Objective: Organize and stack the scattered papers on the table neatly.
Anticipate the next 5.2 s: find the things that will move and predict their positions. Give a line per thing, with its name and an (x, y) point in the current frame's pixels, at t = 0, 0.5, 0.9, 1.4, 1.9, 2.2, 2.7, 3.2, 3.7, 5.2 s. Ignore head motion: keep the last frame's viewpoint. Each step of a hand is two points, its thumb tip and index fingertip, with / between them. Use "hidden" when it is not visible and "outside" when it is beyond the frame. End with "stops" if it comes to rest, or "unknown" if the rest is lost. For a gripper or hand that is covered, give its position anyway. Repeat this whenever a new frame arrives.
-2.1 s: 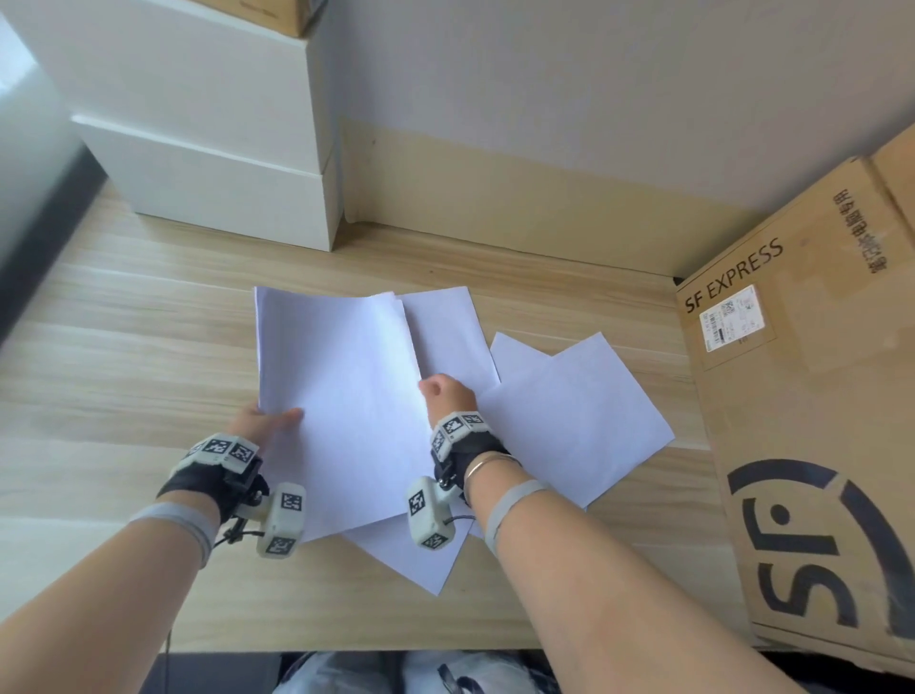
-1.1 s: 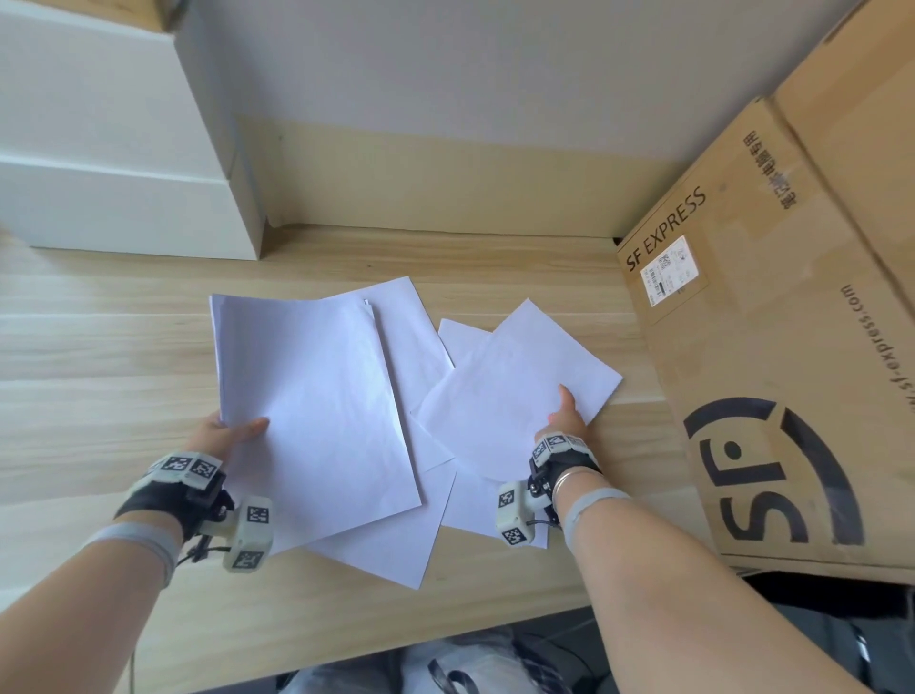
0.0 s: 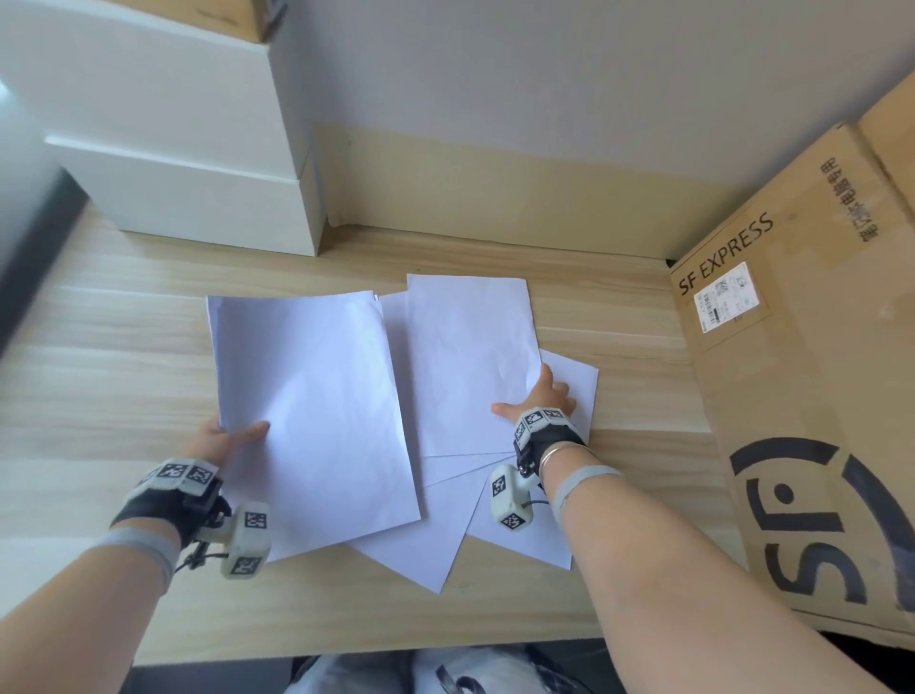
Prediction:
stack of white paper: (313, 422) (322, 426) (337, 425) (344, 424) (366, 420) (381, 429) (368, 418) (386, 418) (373, 408) (483, 292)
white paper sheet: (472, 365) (442, 372) (444, 372) (453, 386) (540, 396) (525, 397) (567, 368) (595, 292) (469, 369) hidden
white paper sheet: (432, 532) (432, 532) (432, 532) (412, 583) hidden hidden hidden hidden hidden hidden
white paper sheet: (550, 451) (550, 451) (550, 451) (550, 451) (550, 451) (550, 451) (552, 543) (580, 493) hidden hidden
left hand: (262, 427)/(259, 424) (274, 430)/(269, 433) (288, 426)/(283, 429) (300, 426)/(294, 425) (324, 418)/(319, 417) (337, 424)/(332, 428) (323, 415)/(320, 412) (348, 413)/(338, 406) (378, 400)/(366, 404) (461, 268)/(438, 234)
right hand: (494, 406)/(543, 368) (472, 425)/(498, 352) (462, 427)/(491, 402) (462, 442)/(489, 433) (553, 452)/(562, 450) (528, 467)/(549, 457) (601, 425)/(620, 381) (613, 375)/(619, 358) (534, 415)/(526, 402) (539, 286)/(561, 254)

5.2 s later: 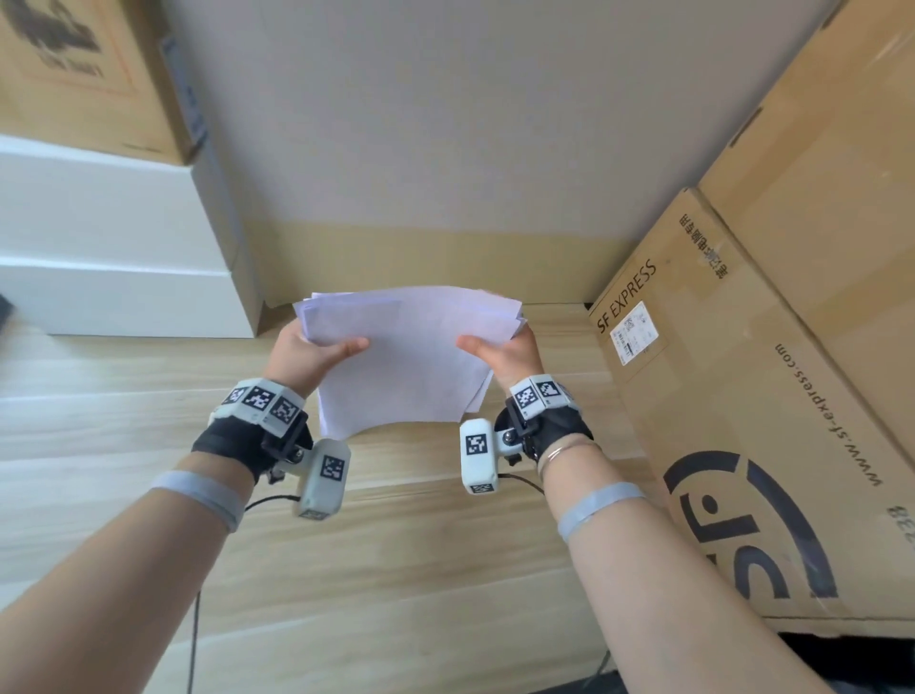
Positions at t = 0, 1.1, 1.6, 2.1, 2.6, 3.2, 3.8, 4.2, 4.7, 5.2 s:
stack of white paper: (405, 358) (394, 351) (387, 337) (399, 352) (407, 383) (403, 390) (386, 367) (395, 323) (389, 364) (380, 376)
left hand: (378, 341)/(356, 313) (356, 348)/(353, 344) (338, 371)/(334, 361) (326, 366)/(322, 341) (353, 400)/(337, 377) (337, 401)/(321, 385) (353, 340)/(361, 339) (350, 331)/(349, 335) (345, 365)/(336, 355) (340, 411)/(336, 399)
right hand: (457, 346)/(474, 315) (456, 268)/(455, 269) (431, 292)/(449, 294) (492, 342)/(495, 330) (472, 403)/(486, 392) (457, 420)/(470, 417) (436, 322)/(434, 312) (455, 322)/(455, 314) (429, 365)/(442, 353) (414, 398)/(426, 403)

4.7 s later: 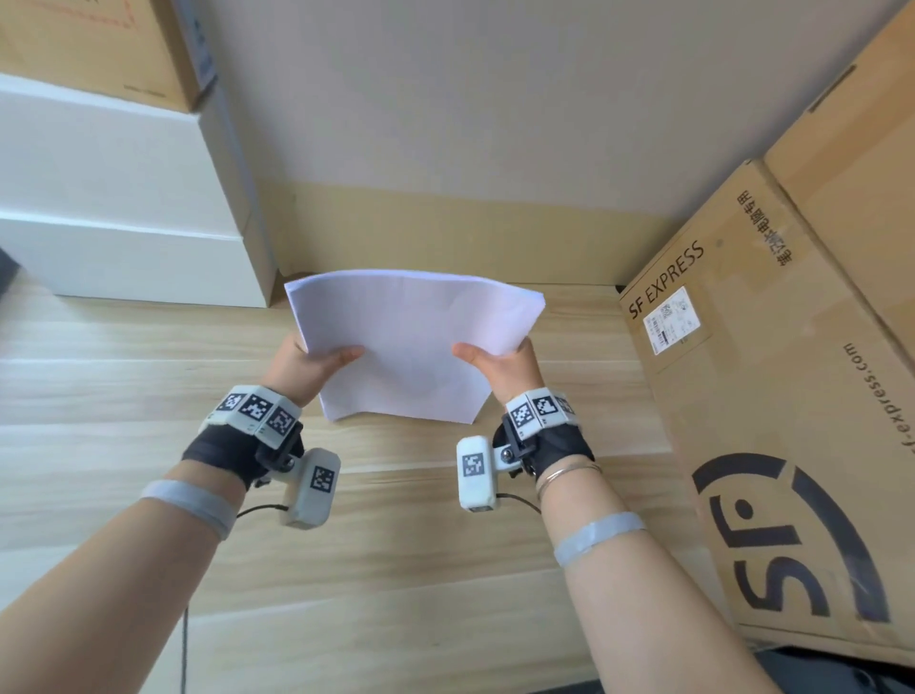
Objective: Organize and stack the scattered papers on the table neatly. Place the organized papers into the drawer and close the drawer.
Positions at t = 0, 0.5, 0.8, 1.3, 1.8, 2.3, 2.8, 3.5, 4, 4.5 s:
stack of white paper: (410, 345) (394, 360) (364, 393) (330, 516) (321, 657) outside outside outside outside outside
left hand: (363, 344)/(353, 333) (355, 392)/(351, 378) (337, 423)/(333, 409) (312, 509)/(306, 478) (275, 610)/(266, 606) outside outside outside outside outside
right hand: (453, 348)/(469, 337) (435, 382)/(448, 388) (419, 392)/(432, 394) (395, 461)/(415, 455) (368, 551)/(391, 534) outside/(316, 667) outside outside outside outside

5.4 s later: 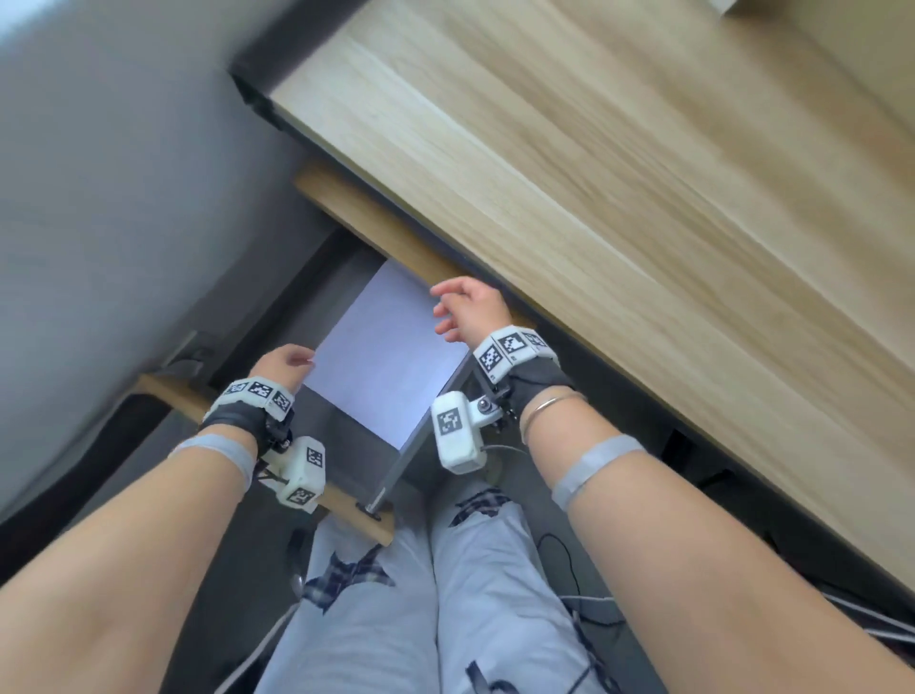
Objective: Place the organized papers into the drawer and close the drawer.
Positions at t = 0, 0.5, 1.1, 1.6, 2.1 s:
drawer with wooden front: (332, 415) (318, 410) (344, 376) (382, 319) (407, 285)
left hand: (308, 370)/(311, 361) (244, 460)/(253, 470) (294, 422)/(285, 426) (342, 353)/(345, 344) (380, 307)/(376, 295)
right hand: (452, 303)/(433, 297) (538, 250)/(529, 266) (545, 236)/(539, 258) stops

